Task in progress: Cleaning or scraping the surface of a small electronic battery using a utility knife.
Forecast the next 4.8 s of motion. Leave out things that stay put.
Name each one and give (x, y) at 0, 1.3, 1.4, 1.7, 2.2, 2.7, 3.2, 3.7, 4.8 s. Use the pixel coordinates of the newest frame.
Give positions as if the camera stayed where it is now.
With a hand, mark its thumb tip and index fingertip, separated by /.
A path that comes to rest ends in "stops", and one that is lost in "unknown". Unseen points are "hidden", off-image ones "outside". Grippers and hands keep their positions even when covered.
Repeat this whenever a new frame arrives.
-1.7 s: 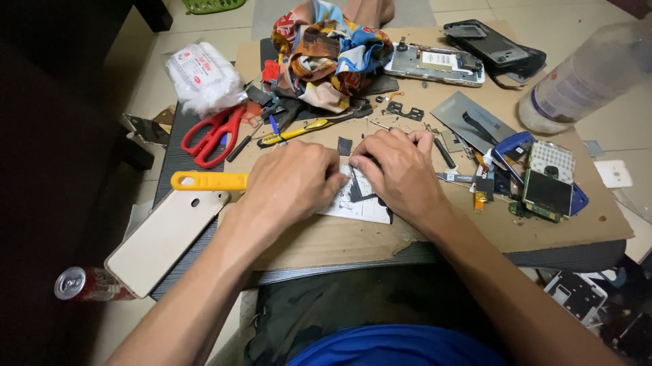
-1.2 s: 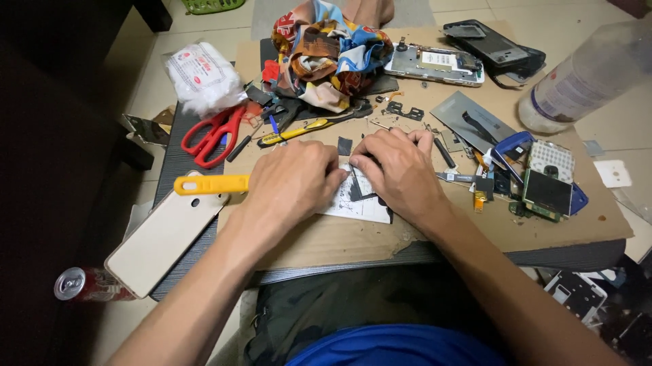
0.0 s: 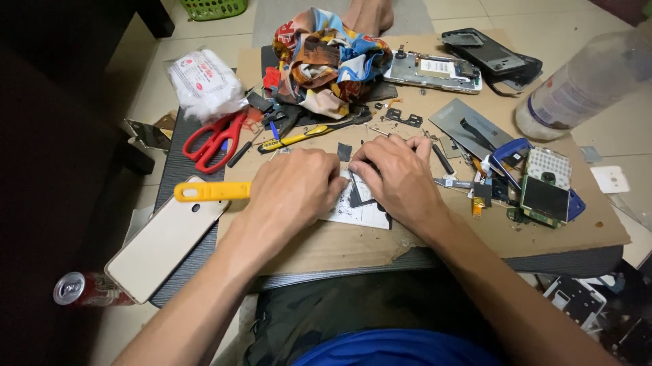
yellow-handled knife: (235, 190) (234, 189) (234, 188) (238, 199) (235, 196) (236, 190) (234, 189) (235, 205) (235, 214)
small black battery with white label: (361, 190) (360, 191) (361, 191) (361, 190) (360, 190) (360, 190) (359, 190) (365, 177) (363, 179)
left hand: (331, 176)/(328, 186) (333, 178)/(327, 187) (335, 183)/(330, 191) (336, 193)/(332, 202) (331, 180)/(330, 186) (333, 181)/(330, 189) (330, 182)/(326, 192) (326, 169)/(330, 166) (335, 176)/(322, 178)
right hand: (351, 161)/(356, 165) (352, 162)/(355, 163) (352, 161)/(356, 163) (352, 160)/(357, 163) (351, 161)/(358, 163) (352, 162)/(357, 164) (352, 161)/(357, 165) (359, 144)/(364, 149) (356, 148)/(364, 151)

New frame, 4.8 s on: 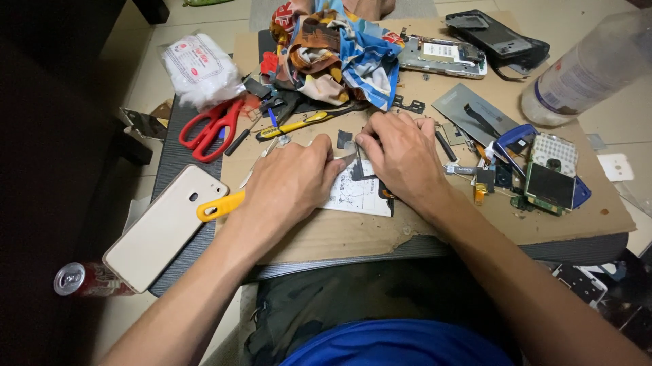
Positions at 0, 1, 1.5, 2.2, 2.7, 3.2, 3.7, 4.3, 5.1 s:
yellow-handled knife: (233, 201) (234, 203) (233, 206) (236, 210) (234, 208) (235, 208) (214, 224) (324, 167) (304, 187)
left hand: (336, 162)/(322, 165) (339, 169)/(328, 169) (339, 175)/(327, 174) (340, 172)/(329, 174) (340, 175)/(330, 176) (339, 172)/(330, 174) (318, 158)/(311, 162) (312, 158)/(305, 163) (288, 146)/(288, 145)

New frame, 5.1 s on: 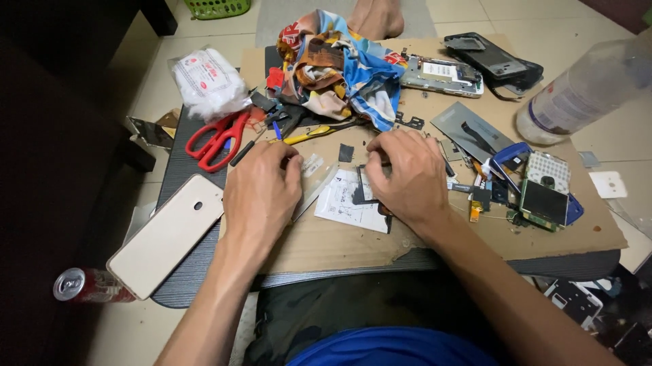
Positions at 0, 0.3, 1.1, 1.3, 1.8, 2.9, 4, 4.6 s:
yellow-handled knife: (309, 199) (298, 209) (267, 238) stops
left hand: (295, 159)/(294, 159) (334, 153)/(325, 153) (351, 192)/(348, 199) (353, 185)/(350, 195) (350, 185)/(346, 196) (351, 197)/(346, 204) (352, 181)/(346, 191) (348, 170)/(344, 178)

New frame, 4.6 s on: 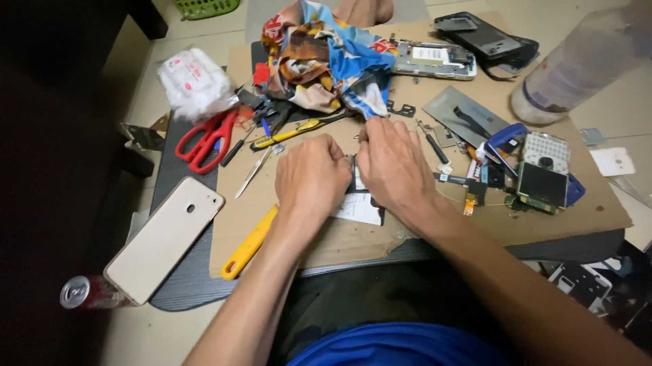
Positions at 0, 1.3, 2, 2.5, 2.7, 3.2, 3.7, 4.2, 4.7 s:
yellow-handled knife: (262, 230) (247, 245) hidden hidden hidden hidden hidden hidden hidden
small black battery with white label: (359, 178) (365, 189) (362, 184) (359, 166) stops
white printed paper sheet: (357, 204) (357, 204) (337, 185) (338, 157) (346, 160) (342, 153) stops
left hand: (339, 162)/(336, 170) (336, 182)/(335, 187) (325, 172)/(319, 178) (333, 159)/(328, 166) (336, 154)/(331, 159) (333, 156)/(328, 166) (337, 150)/(333, 157) (336, 144)/(332, 153) (332, 151)/(330, 160)
right hand: (365, 141)/(362, 141) (370, 147)/(365, 146) (352, 214)/(351, 164) (350, 175)/(349, 152) stops

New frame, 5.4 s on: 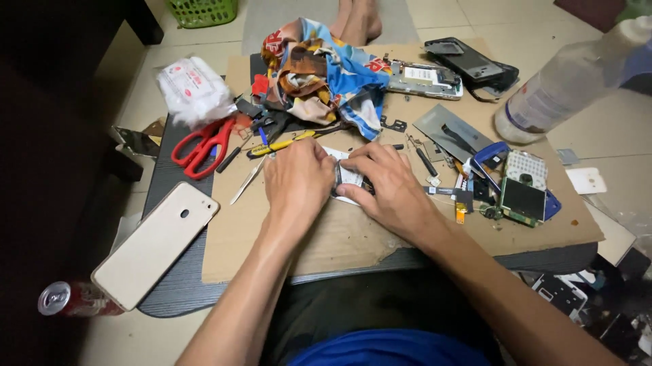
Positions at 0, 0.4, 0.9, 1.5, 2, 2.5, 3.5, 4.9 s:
left hand: (329, 160)/(324, 169) (330, 169)/(328, 172) (334, 185)/(333, 178) (338, 191)/(337, 190) (330, 199)/(338, 203) (328, 187)/(336, 190) (327, 192)/(335, 197) (328, 180)/(337, 183)
right hand: (338, 188)/(340, 165) (340, 180)/(340, 165) (343, 177)/(344, 166) (345, 172)/(345, 165) (343, 168)/(345, 160) (340, 166)/(343, 161) (341, 165)/(345, 161) (343, 161)/(345, 158)

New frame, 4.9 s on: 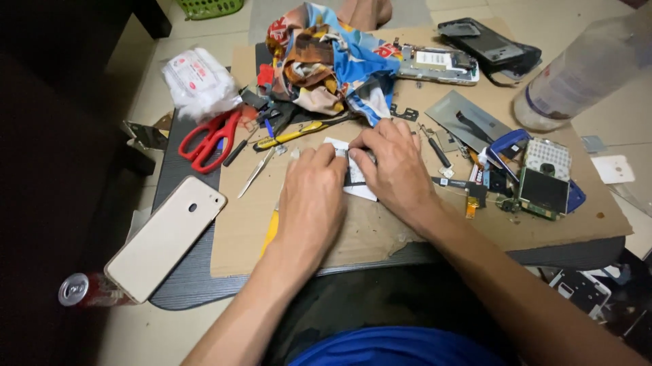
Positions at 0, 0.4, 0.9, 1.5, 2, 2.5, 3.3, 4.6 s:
left hand: (334, 172)/(344, 175) (332, 159)/(340, 165) (335, 177)/(344, 183) (333, 167)/(341, 174) (334, 158)/(339, 168) (337, 170)/(342, 177) (336, 150)/(339, 158) (334, 165)/(342, 170)

